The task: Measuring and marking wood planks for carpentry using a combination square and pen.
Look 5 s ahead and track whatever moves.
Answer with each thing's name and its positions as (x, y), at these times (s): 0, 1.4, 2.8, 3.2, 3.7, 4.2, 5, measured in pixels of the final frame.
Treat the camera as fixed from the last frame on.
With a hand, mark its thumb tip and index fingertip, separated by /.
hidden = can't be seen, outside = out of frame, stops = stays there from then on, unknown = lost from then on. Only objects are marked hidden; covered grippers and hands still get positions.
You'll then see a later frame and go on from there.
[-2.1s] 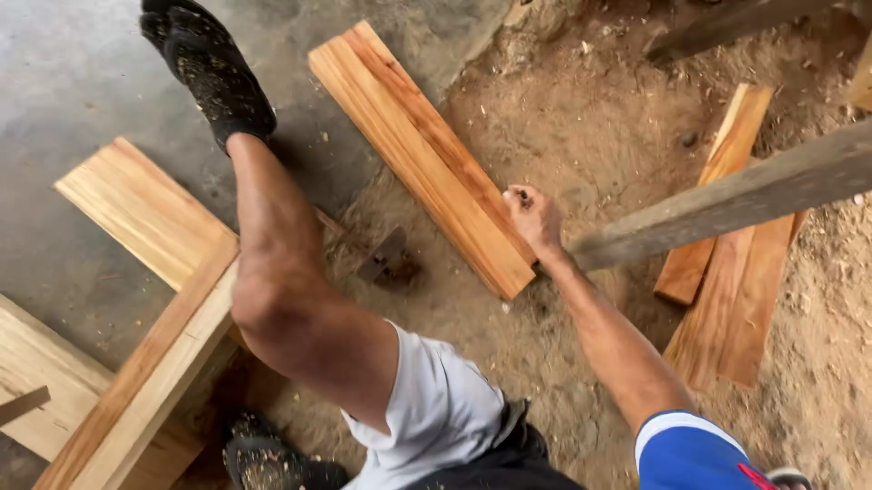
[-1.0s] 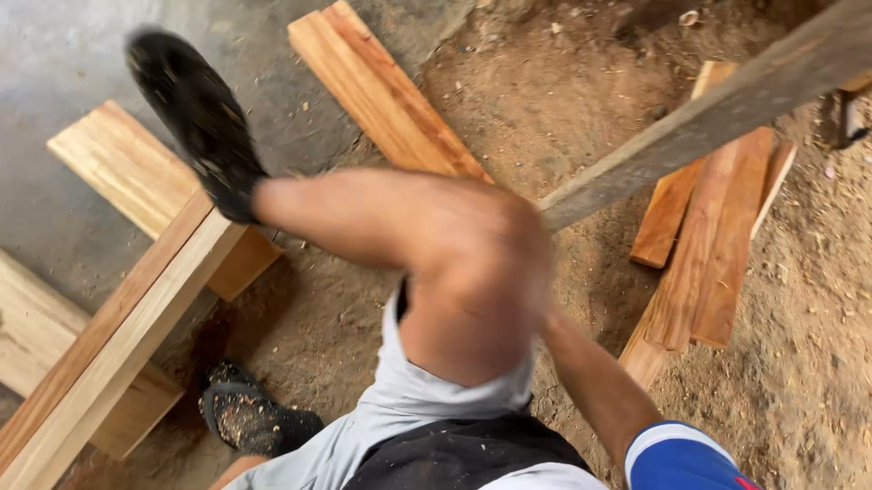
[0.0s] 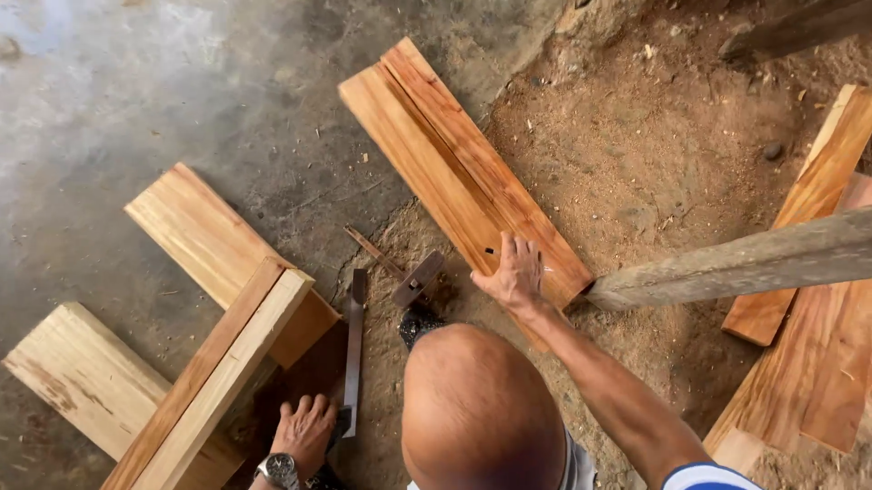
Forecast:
orange wooden plank with dark knot: (456, 174) (456, 174) (450, 179) (460, 168) (478, 174) stops
combination square: (353, 374) (361, 350) (405, 370) (405, 370) (357, 352) (490, 282) (587, 265)
white pen with black cap: (492, 253) (590, 314) (541, 335) (552, 320) (557, 325) (545, 340) (518, 341)
left hand: (325, 447)/(328, 420) (353, 387)/(329, 372) (492, 257)/(500, 257) (406, 340)/(395, 320) (302, 414)/(309, 387) (378, 414)/(413, 344) (502, 303)/(533, 282)
right hand: (478, 280)/(507, 233) (574, 309)/(575, 316) (525, 320)/(555, 310) (536, 310)/(558, 299) (538, 316)/(561, 303) (531, 332)/(516, 333) (524, 316)/(522, 305)

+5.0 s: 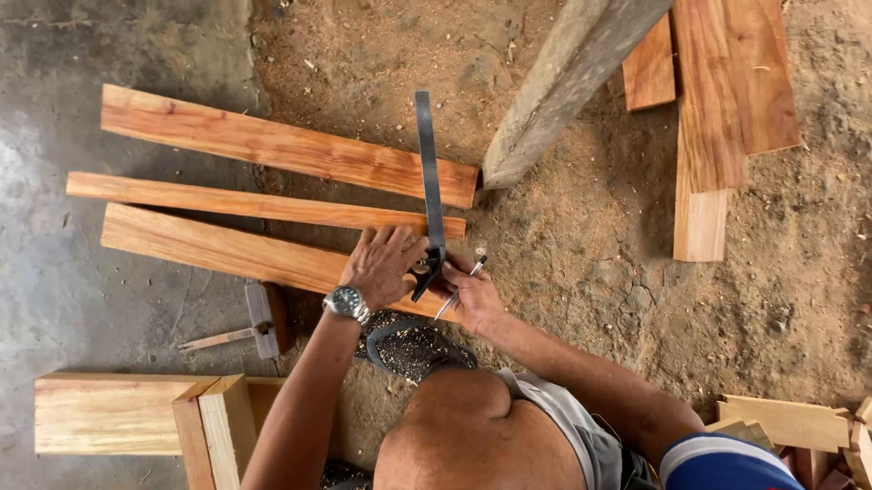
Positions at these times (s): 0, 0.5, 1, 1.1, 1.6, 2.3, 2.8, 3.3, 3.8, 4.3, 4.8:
combination square: (433, 204) (447, 200) (448, 198) (449, 199) (450, 197) (448, 198) (447, 200) (446, 198) (445, 201) (445, 199) (491, 230)
white pen with black cap: (461, 287) (459, 284) (458, 285) (460, 285) (460, 286) (459, 286) (496, 249) (473, 256) (455, 271) (460, 277) (548, 279)
left hand: (410, 280)/(423, 237) (419, 262)/(441, 232) (405, 256)/(443, 238) (402, 254)/(443, 238) (403, 255)/(443, 239) (403, 256)/(443, 240) (394, 254)/(442, 239) (407, 253)/(443, 239) (406, 256)/(441, 240) (393, 256)/(438, 238) (387, 254)/(411, 209)
right hand: (447, 263)/(441, 251) (446, 263)/(444, 248) (446, 264)/(446, 250) (446, 266)/(445, 251) (446, 265)/(445, 252) (446, 265)/(445, 252) (479, 244)/(477, 241) (467, 256)/(456, 247) (438, 271)/(433, 264) (437, 280)/(435, 272) (536, 283)/(526, 278)

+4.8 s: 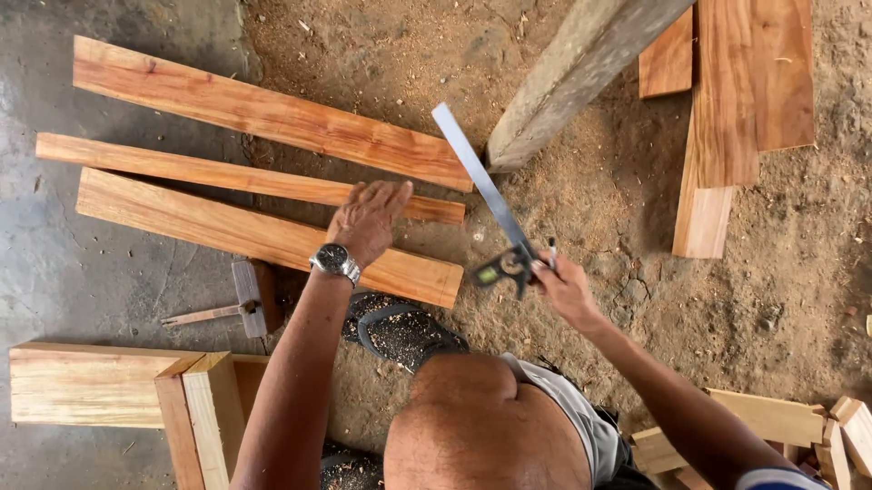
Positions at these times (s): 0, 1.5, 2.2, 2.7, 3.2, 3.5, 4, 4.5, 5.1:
orange wooden plank with dark knot: (251, 180) (272, 186) (392, 157) (381, 117) (229, 341) (224, 402) (250, 397) (255, 398) (248, 394)
combination square: (496, 207) (510, 227) (518, 250) (500, 229) (486, 229) (491, 221) (354, 218) (347, 222) (350, 213)
white pen with black cap: (552, 259) (569, 271) (553, 260) (548, 255) (545, 261) (553, 264) (433, 249) (417, 248) (425, 245)
left hand: (386, 231)/(411, 184) (373, 219)/(375, 180) (435, 99)/(415, 130) (395, 65)/(422, 18) (284, 223)/(281, 226) (279, 257)/(284, 281) (297, 272)/(301, 291) (306, 264)/(306, 246) (380, 297)/(379, 240)
right hand: (540, 263)/(529, 256) (553, 274)/(548, 271) (539, 264)/(532, 263) (534, 264)/(528, 261) (530, 272)/(523, 267) (536, 272)/(532, 264) (423, 261)/(417, 256) (407, 262)/(403, 260) (407, 257)/(401, 250)

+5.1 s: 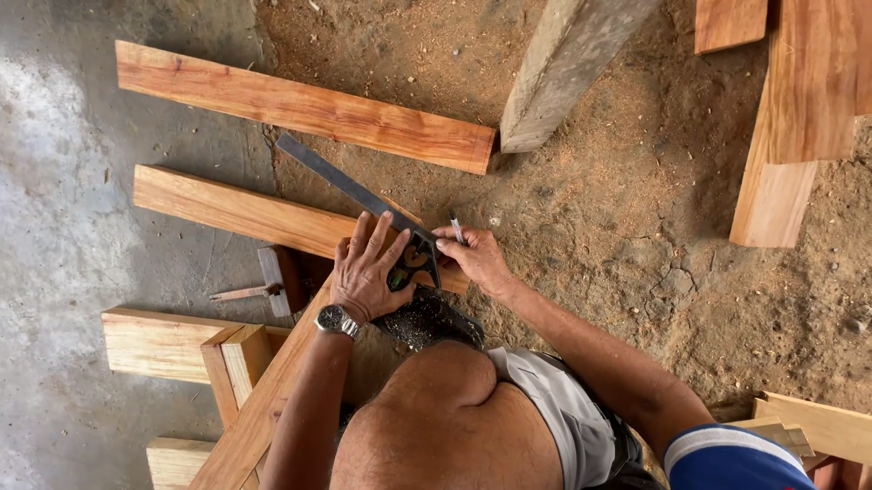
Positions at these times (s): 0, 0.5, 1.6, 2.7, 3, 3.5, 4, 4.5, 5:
orange wooden plank with dark knot: (286, 374) (286, 374) (286, 374) (286, 374) (289, 371) (251, 233) (302, 167) (290, 163) (290, 163)
reddish grained wooden plank: (305, 108) (305, 108) (305, 108) (305, 108) (305, 108) (305, 108) (305, 108) (289, 100) (288, 110)
combination square: (373, 207) (373, 206) (373, 205) (456, 204) (625, 245) (602, 249) stops
white pen with black cap: (459, 234) (459, 232) (430, 206) (524, 224) (702, 262) (509, 233) (498, 197) (453, 136) (433, 116)
left hand: (410, 288)/(408, 231) (410, 286)/(407, 231) (410, 283)/(406, 229) (388, 311)/(359, 246) (341, 356)/(302, 303) (346, 250)/(371, 210) (341, 191)/(368, 147) (368, 231)/(352, 197) (360, 217)/(351, 200)
right hand: (440, 246)/(435, 239) (442, 246)/(434, 238) (409, 209)/(409, 207) (514, 228)/(504, 221) (690, 272)/(687, 266) (491, 275)/(502, 203) (473, 235)/(466, 171) (451, 169)/(458, 103) (443, 170)/(437, 101)

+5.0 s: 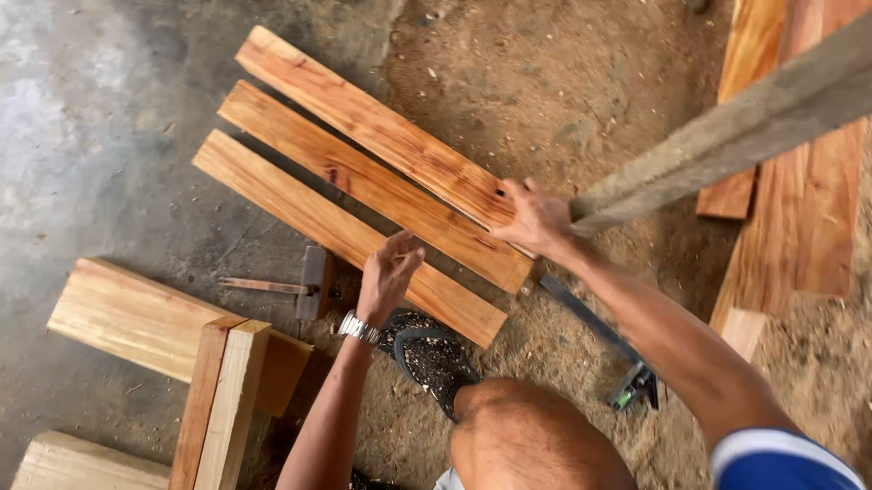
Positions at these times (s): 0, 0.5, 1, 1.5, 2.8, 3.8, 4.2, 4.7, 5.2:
reddish grained wooden plank: (398, 142) (358, 241) (304, 388) (346, 369) stops
combination square: (609, 339) (609, 339) (609, 339) (589, 325) (538, 343) (471, 274) (472, 273) (476, 278) (482, 281)
white pen with black cap: (503, 193) (519, 273) (468, 259) (629, 328) (590, 344) (517, 321) (509, 302) (510, 300) (523, 304)
left hand: (420, 251)/(409, 233) (382, 243)/(383, 243) (322, 352)/(339, 346) (395, 349)/(418, 346) (467, 353)/(493, 327) (459, 308)/(459, 263) (459, 306)/(460, 266) (460, 310)/(460, 269) (459, 317)/(459, 274)
right hand: (494, 237)/(509, 183) (498, 308)/(497, 245) (458, 294)/(459, 269) (607, 336)/(632, 332) (570, 318)/(564, 322) (494, 316)/(492, 310) (486, 300)/(487, 310) (487, 300)/(486, 311) (505, 293)/(501, 305)

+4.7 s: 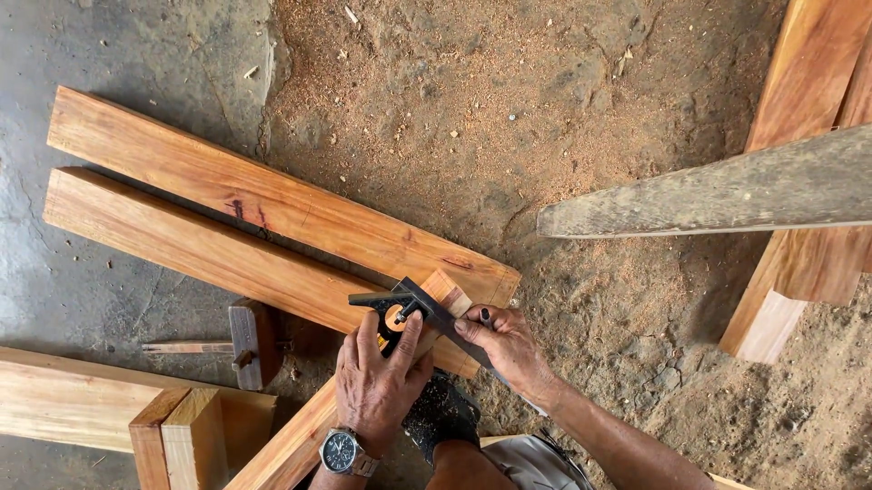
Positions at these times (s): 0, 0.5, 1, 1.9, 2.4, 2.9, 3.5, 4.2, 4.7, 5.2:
light orange wooden plank: (253, 269) (253, 269) (253, 269) (253, 269) (253, 269) (253, 269) (253, 269) (253, 269) (262, 280) (270, 186)
reddish grained wooden plank: (308, 429) (308, 429) (308, 429) (308, 429) (292, 447) outside (281, 198) (184, 280) (55, 483) (55, 483)
combination square: (439, 316) (444, 325) (441, 322) (382, 370) outside outside outside outside (250, 480) (261, 472)
white pen with black cap: (485, 318) (501, 324) (497, 339) (509, 326) (328, 379) (360, 383) (386, 145) (401, 200) (358, 287) (408, 212)
left hand: (425, 355)/(416, 312) (425, 361)/(416, 315) (422, 356)/(416, 313) (350, 369)/(263, 345) unknown
right hand: (458, 324)/(458, 334) (478, 316)/(475, 325) (477, 343)/(472, 336) (488, 329)/(478, 320) (349, 446)/(328, 381) (373, 412)/(331, 395) (358, 198)/(392, 112) (369, 230)/(377, 193) (348, 330)/(360, 269) (396, 259)/(401, 187)

